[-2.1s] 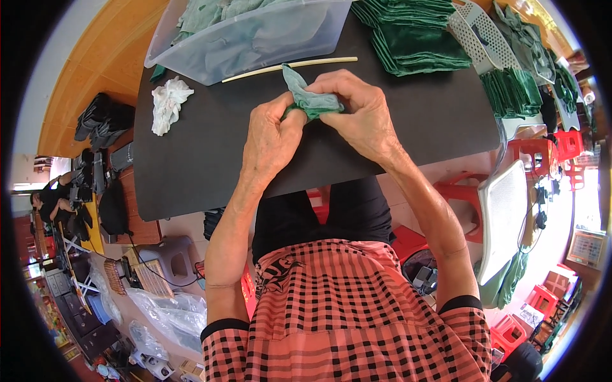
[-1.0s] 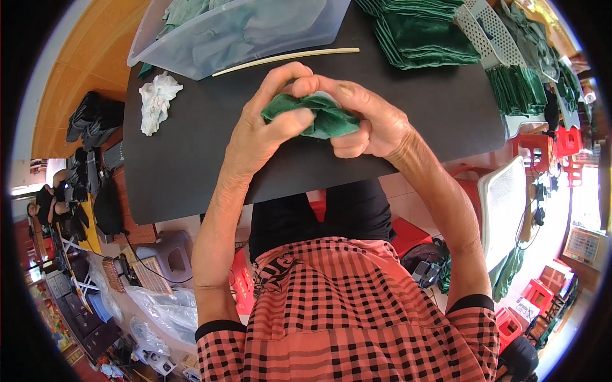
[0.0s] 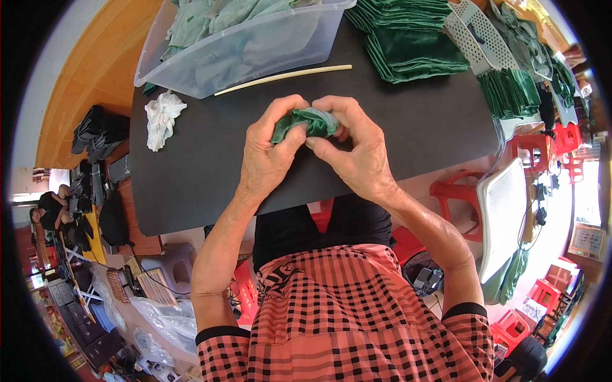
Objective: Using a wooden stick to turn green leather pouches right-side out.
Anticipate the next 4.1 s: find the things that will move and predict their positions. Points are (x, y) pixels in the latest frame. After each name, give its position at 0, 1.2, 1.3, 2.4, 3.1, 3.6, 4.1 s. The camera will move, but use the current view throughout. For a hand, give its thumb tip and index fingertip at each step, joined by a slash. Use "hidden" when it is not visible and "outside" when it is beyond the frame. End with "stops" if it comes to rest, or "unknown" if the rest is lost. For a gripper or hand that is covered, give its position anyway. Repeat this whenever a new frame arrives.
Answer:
green velvet pouch: (306, 121) (321, 151) (320, 147) (284, 148) (293, 139) (299, 148) (314, 154)
left hand: (301, 127)/(302, 107) (304, 141)/(319, 126) (303, 144)/(319, 130) (235, 139)/(223, 113) (261, 137)/(262, 122) (310, 184)/(311, 172) (304, 149)/(303, 150)
right hand: (313, 141)/(320, 106) (337, 108)/(310, 113) (338, 103)/(312, 110) (357, 90)/(349, 91) (313, 106)/(306, 100) (332, 89)/(323, 92) (339, 151)/(326, 121)

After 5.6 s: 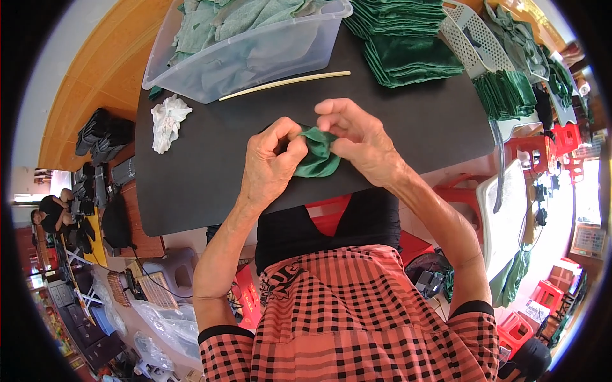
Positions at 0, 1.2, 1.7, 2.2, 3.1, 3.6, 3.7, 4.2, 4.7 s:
green velvet pouch: (314, 154) (308, 159) (304, 133) (311, 126) (276, 141) (282, 145) (285, 144) (282, 139) (277, 126)
left hand: (302, 139)/(296, 147) (295, 129)/(305, 144) (258, 162)/(254, 146) (258, 137)/(257, 128) (261, 148)/(261, 121) (264, 138)/(263, 142) (263, 141)/(261, 149) (260, 130)/(261, 127) (218, 135)/(224, 128)
right hand: (332, 143)/(320, 112) (327, 147)/(322, 137) (360, 131)/(366, 125) (367, 124)/(369, 102) (281, 138)/(281, 132) (286, 132)/(286, 130) (295, 120)/(294, 117) (268, 100)/(264, 77) (324, 107)/(328, 101)

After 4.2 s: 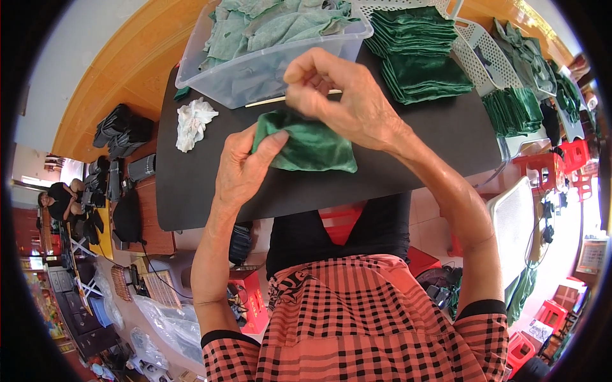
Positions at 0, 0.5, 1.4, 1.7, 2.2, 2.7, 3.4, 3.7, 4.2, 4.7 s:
green velvet pouch: (306, 144) (300, 134) (301, 158) (300, 156) (316, 154) (317, 152) (301, 153) (293, 145) (292, 144) (287, 139)
thin wooden stick: (277, 99) (277, 99) (277, 99) (304, 101) (333, 127) (365, 184) (329, 178) (308, 164) (299, 159) (295, 155)
left hand: (287, 135)/(287, 133) (244, 138)/(250, 132) (251, 181)/(250, 162) (293, 199)/(293, 184) (299, 167)/(302, 159) (293, 163)/(303, 156) (305, 194)/(307, 185) (305, 193)/(303, 180) (303, 193)/(297, 177) (300, 186)/(295, 173)
right hand: (296, 108)/(293, 87) (344, 119)/(347, 114) (352, 97)/(354, 86) (344, 100)/(341, 93) (394, 127)/(393, 122) (408, 180)/(410, 173) (377, 174)/(387, 169) (355, 161)/(362, 157) (341, 156)/(354, 151) (339, 150)/(352, 146)

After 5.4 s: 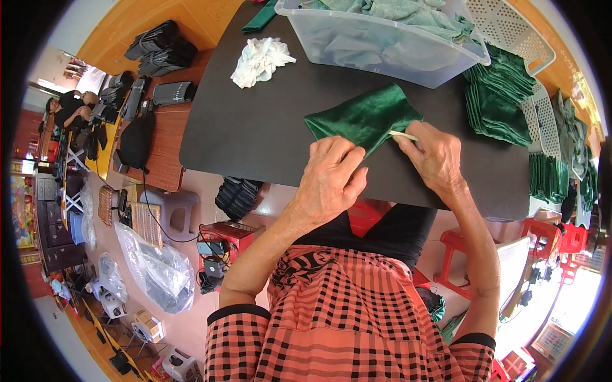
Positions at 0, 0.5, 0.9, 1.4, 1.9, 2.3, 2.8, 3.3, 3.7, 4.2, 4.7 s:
green velvet pouch: (363, 118) (371, 125) (376, 130) (375, 133) (374, 136) (373, 135) (376, 135) (372, 133) (372, 134) (381, 135) (392, 148)
thin wooden stick: (396, 134) (402, 138) (399, 143) (395, 150) (394, 152) (391, 150) (395, 152) (399, 151) (391, 156) (418, 154) (415, 142)
left hand: (359, 171)/(362, 154) (338, 112)/(343, 91) (367, 119)/(364, 94) unknown
right hand: (399, 139)/(413, 140) (418, 139)/(436, 143) (420, 137)/(438, 141) (418, 136)/(437, 141) (417, 133)/(435, 140) (416, 131)/(434, 139) (420, 135)/(437, 144) (428, 138)/(440, 148) (421, 143)/(434, 152) (444, 166)/(455, 171) (431, 151)/(443, 155)

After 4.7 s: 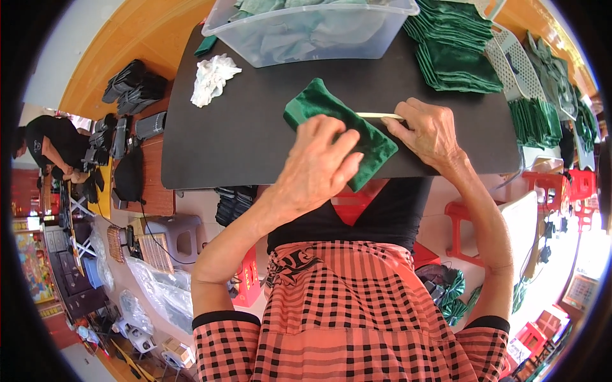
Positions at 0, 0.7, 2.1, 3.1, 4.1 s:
green velvet pouch: (340, 126) (331, 125) (324, 131) (326, 130) (313, 125)
left hand: (354, 158)/(354, 140) (363, 167)/(369, 147) (287, 143)/(273, 135) (299, 135)/(314, 156) (272, 135)/(285, 130)
right hand: (390, 120)/(405, 121) (373, 110)/(392, 103) (366, 117)/(386, 107) (370, 120)/(388, 111) (369, 114)/(388, 110)

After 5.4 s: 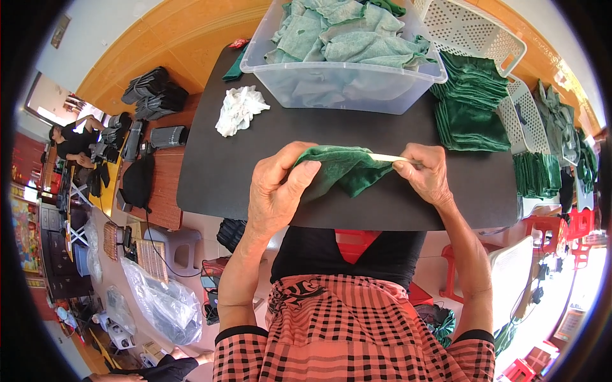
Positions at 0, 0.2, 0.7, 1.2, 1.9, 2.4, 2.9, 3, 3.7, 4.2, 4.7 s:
green velvet pouch: (342, 169) (336, 181) (307, 168) (365, 180) (350, 192) (351, 189) (326, 161) (341, 180) (342, 164) (343, 166) (345, 168)
thin wooden stick: (378, 157) (375, 162) (348, 167) (420, 176) (370, 175) (373, 173) (368, 175) (373, 195) (357, 184) (350, 186) (351, 188)
left hand: (319, 163)/(318, 159) (310, 164)/(325, 160) (276, 147)/(264, 148) (326, 153)/(353, 145) (325, 189)/(330, 177) (324, 192)/(332, 178) (244, 124)/(256, 121) (242, 126)/(251, 123) (334, 171)/(338, 145) (339, 167)/(346, 144) (341, 165)/(348, 143)
right hand: (391, 164)/(403, 166) (390, 165)/(401, 168) (383, 184)/(379, 180) (444, 200)/(442, 196) (401, 192)/(400, 181) (401, 188)/(403, 182) (409, 178)/(411, 171) (410, 190)/(413, 184) (386, 183)/(397, 177) (373, 182)/(396, 172) (373, 182)/(398, 171)

